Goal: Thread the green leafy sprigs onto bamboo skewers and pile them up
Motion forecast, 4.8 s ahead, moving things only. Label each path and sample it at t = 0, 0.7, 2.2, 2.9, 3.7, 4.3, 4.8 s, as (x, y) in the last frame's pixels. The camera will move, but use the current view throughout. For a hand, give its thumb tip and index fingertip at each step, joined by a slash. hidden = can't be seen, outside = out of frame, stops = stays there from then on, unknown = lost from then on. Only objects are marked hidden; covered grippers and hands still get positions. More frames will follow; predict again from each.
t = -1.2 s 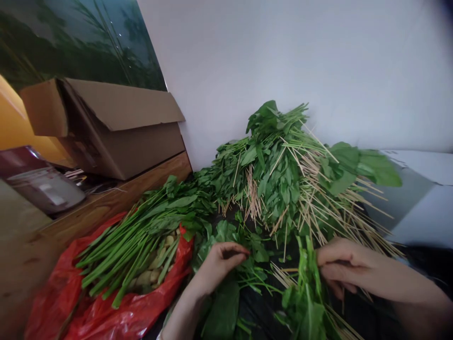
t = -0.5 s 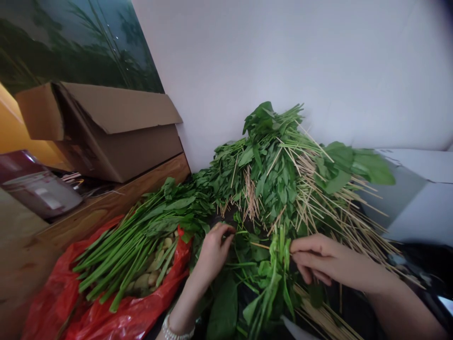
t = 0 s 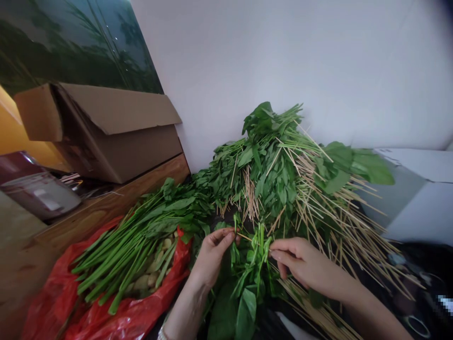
bamboo skewer with leafy sprigs: (258, 260) (256, 261) (285, 275) (276, 269) (259, 262) (259, 262) (254, 262)
green leafy sprig: (234, 247) (235, 248) (271, 285) (262, 276) (247, 265) stops
green leafy sprig: hidden hidden (236, 261) (221, 238) (233, 252) (233, 252) (237, 255)
left hand: (235, 234)/(236, 232) (238, 236)/(237, 236) (234, 257)/(245, 257) (222, 223)/(225, 218) (236, 238)/(232, 233) (235, 239)/(231, 234) (242, 242)/(239, 237)
right hand: (272, 253)/(280, 271) (270, 254)/(279, 275) (293, 270)/(311, 285) (287, 262)/(299, 276) (271, 255)/(281, 272) (271, 254)/(280, 272) (266, 256)/(276, 275)

